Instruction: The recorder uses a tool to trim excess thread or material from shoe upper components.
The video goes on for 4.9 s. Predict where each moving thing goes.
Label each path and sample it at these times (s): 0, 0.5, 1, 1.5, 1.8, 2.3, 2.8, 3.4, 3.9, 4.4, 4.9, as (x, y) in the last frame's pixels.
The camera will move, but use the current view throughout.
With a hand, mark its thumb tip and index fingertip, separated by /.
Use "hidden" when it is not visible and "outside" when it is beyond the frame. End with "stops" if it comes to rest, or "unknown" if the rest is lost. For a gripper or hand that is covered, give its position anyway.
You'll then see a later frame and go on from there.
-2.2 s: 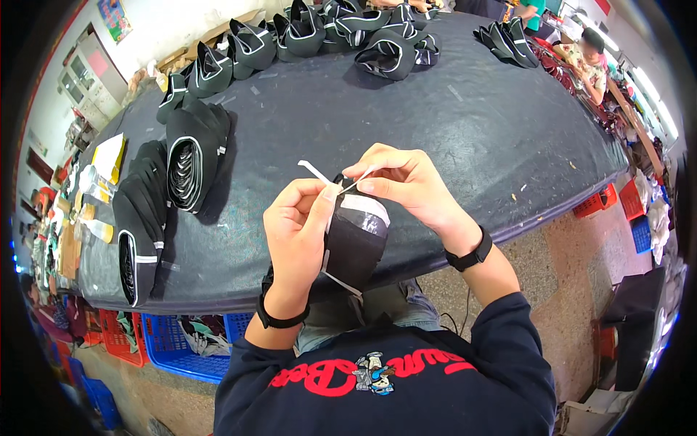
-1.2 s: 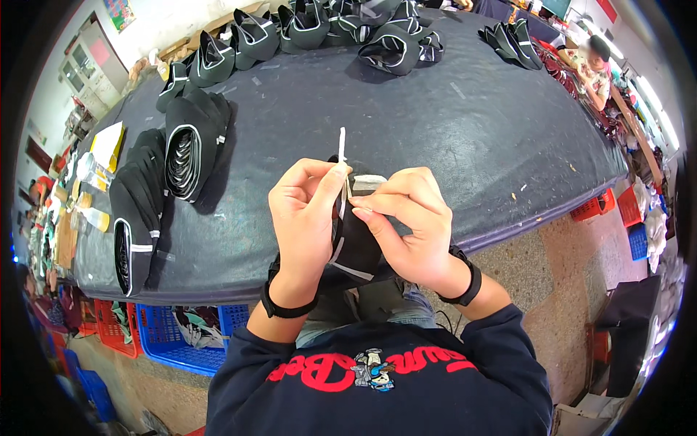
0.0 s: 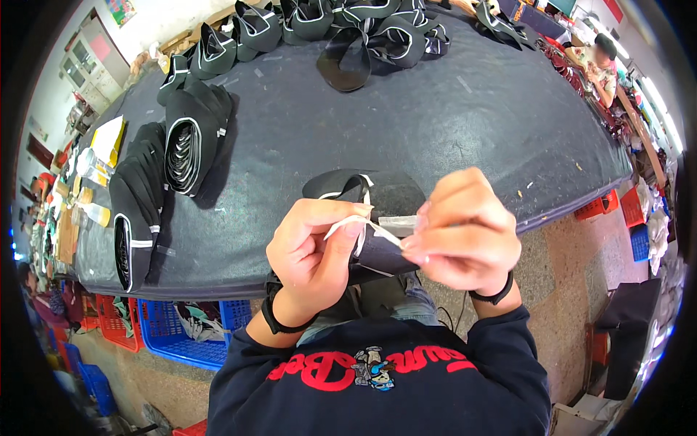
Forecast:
black shoe upper with white trim: (372, 218) (379, 222) (381, 237) (378, 240) (375, 233) (375, 229) (378, 242) (378, 245) (383, 245) (376, 246) (377, 258)
left hand: (353, 221)/(351, 211) (373, 250)/(369, 244) (383, 265)/(383, 261) (362, 199)/(354, 190) (364, 182)/(360, 179) (361, 171)/(361, 170) (367, 175)/(368, 177) (363, 172)/(366, 176) (365, 174)/(369, 178) (360, 182)/(359, 179) (372, 231)/(358, 218)
right hand: (411, 250)/(410, 242) (423, 263)/(432, 256) (429, 226)/(434, 212) (392, 256)/(389, 241) (392, 247)/(387, 230) (391, 230)/(385, 215) (409, 241)/(395, 235) (406, 239)/(392, 230) (409, 239)/(394, 228) (396, 253)/(382, 245) (385, 217)/(390, 205)

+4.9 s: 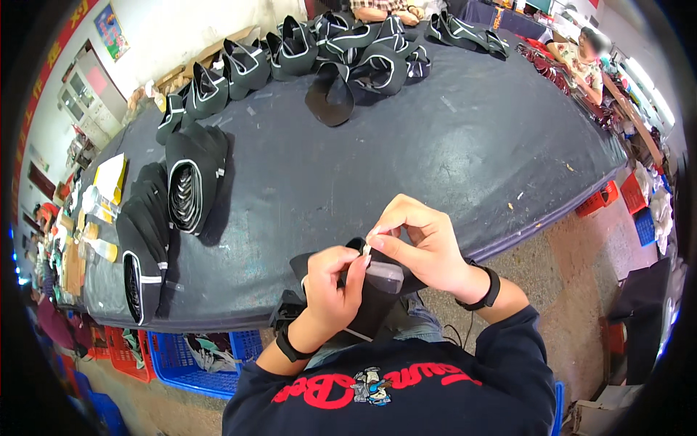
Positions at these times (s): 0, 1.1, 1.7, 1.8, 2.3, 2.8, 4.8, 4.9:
black shoe upper with white trim: (368, 286) (353, 281) (370, 303) (370, 307) (408, 310) (423, 328) (187, 174) (192, 189)
left hand: (362, 260)/(347, 250) (371, 307)/(364, 303) (352, 319)/(339, 311) (347, 322)/(335, 313) (343, 302)/(338, 302) (350, 327)/(341, 326) (207, 241)/(196, 244) (209, 262)/(197, 263)
right hand: (371, 248)/(375, 236) (371, 276)/(375, 270) (368, 285)/(360, 267) (366, 270)/(356, 266) (356, 300)/(362, 295) (363, 325)/(368, 323) (385, 292)/(371, 269) (386, 295)/(372, 274)

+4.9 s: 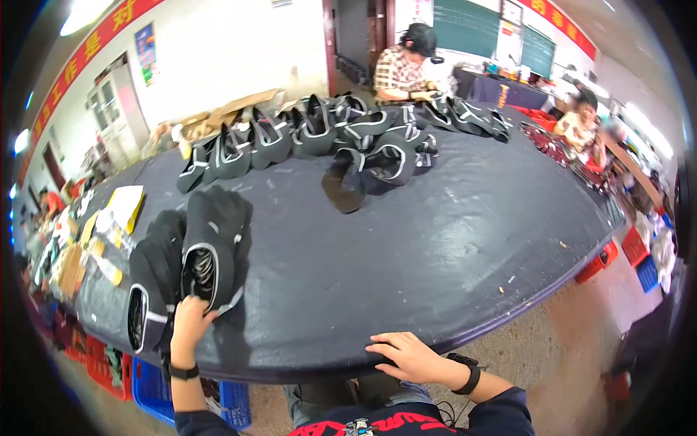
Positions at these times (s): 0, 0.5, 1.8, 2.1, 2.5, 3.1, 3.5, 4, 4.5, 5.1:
black shoe upper with white trim: (213, 251) (213, 234) (219, 231) stops
black shoe upper with white trim: (345, 180) (345, 180) (345, 180) (346, 183) (374, 293) (396, 283) (372, 310) (387, 355) (366, 334) (369, 333)
left hand: (216, 316)/(205, 315) (211, 286)/(180, 260) (373, 227)/(363, 208) (367, 233)/(349, 214) (340, 378)/(348, 349) (371, 272)/(390, 284) (367, 304)/(381, 288) (297, 318)/(289, 296) (373, 369)/(386, 337) (370, 374)/(378, 353)
right hand: (381, 368)/(370, 349) (371, 367)/(364, 351) (375, 364)/(368, 351) (372, 362)/(366, 348) (374, 360)/(374, 353) (414, 313)/(406, 299) (381, 366)/(395, 344) (414, 380)/(404, 366) (401, 327)/(401, 315) (408, 351)/(397, 336)

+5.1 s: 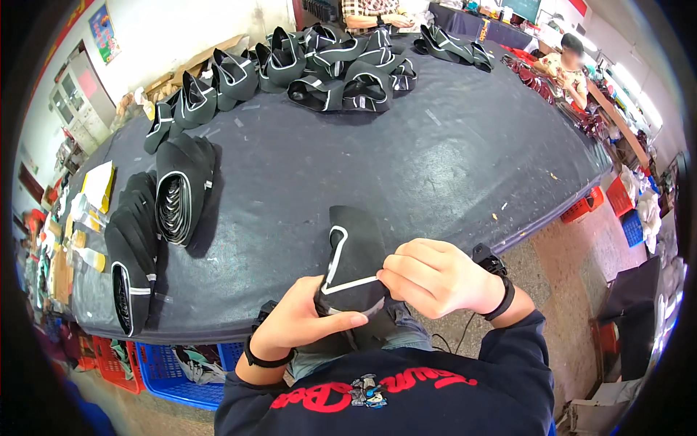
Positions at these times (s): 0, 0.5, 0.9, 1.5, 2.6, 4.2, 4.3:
black shoe upper with white trim: (353, 265) (340, 237) (336, 235) (343, 252) (311, 244) (346, 281) (346, 283)
left hand: (361, 316)/(367, 290) (343, 251)/(353, 239) (321, 214)/(336, 235) (325, 216)/(323, 254) (329, 257)/(326, 224) (346, 270)/(354, 249) (350, 271)/(358, 251)
right hand: (401, 286)/(388, 268) (369, 281)/(372, 273) (352, 289)/(352, 282) (360, 277)/(364, 269) unknown

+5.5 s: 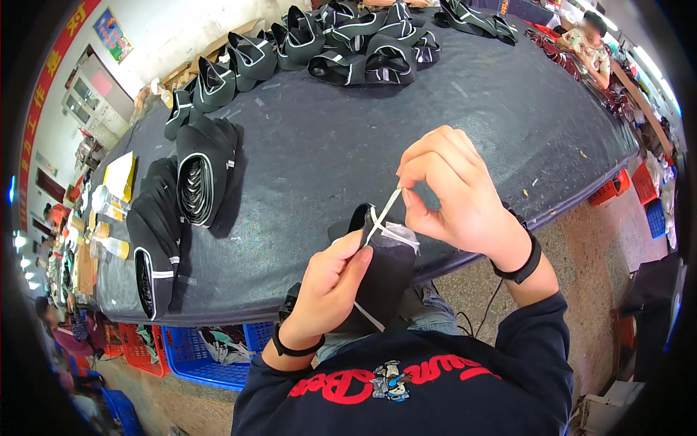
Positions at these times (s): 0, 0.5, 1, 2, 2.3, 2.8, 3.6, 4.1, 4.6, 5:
black shoe upper with white trim: (381, 265) (382, 266) (372, 262) (374, 274) (372, 272) (366, 265) (371, 250) (373, 248) (388, 269) (378, 286)
left hand: (370, 253)/(384, 230) (371, 259)/(383, 229) (344, 228)/(355, 220) (361, 239)/(360, 226) (348, 233)/(351, 224) (341, 209)/(340, 205) (344, 190)/(349, 191) (342, 186)/(348, 188) (370, 225)/(368, 222) (374, 295)/(352, 279)
right hand: (414, 190)/(417, 183) (409, 185)/(415, 179) (398, 209)/(394, 188) (382, 238)/(376, 223) (383, 216)/(368, 199) (379, 234)/(384, 226) (373, 235)/(374, 231) (384, 243)/(377, 233) (384, 214)/(382, 201) (380, 266)/(380, 261)

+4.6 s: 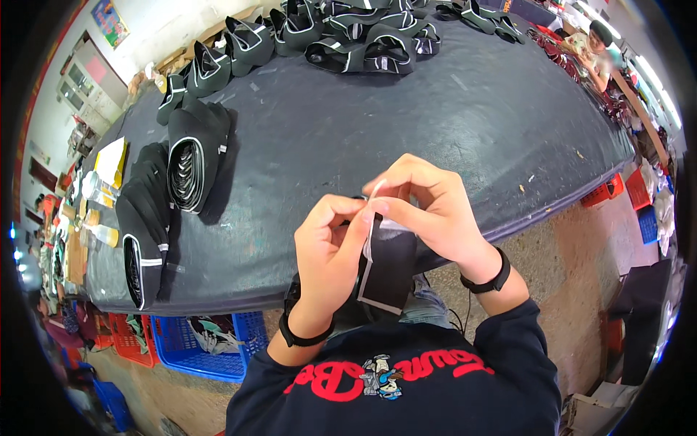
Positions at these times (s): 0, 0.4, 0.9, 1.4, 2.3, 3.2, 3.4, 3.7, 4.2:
black shoe upper with white trim: (384, 259) (373, 277) (366, 268) (365, 269) (362, 281) (350, 280) (331, 277) (200, 152) (195, 157)
left hand: (366, 212)/(365, 209) (369, 286)/(347, 268) (367, 301)/(341, 288) (362, 302)/(338, 291) (350, 300)/(343, 293) (358, 355)/(338, 337) (316, 328)/(310, 317) (174, 206)/(174, 196) (194, 232)/(192, 225)
right hand: (381, 202)/(380, 188) (377, 256)/(377, 251) (381, 271)/(386, 265) (374, 273)/(379, 267) (375, 290)/(372, 285) (373, 346)/(385, 330) (372, 299)/(363, 277) (404, 247)/(387, 214) (397, 271)/(381, 250)

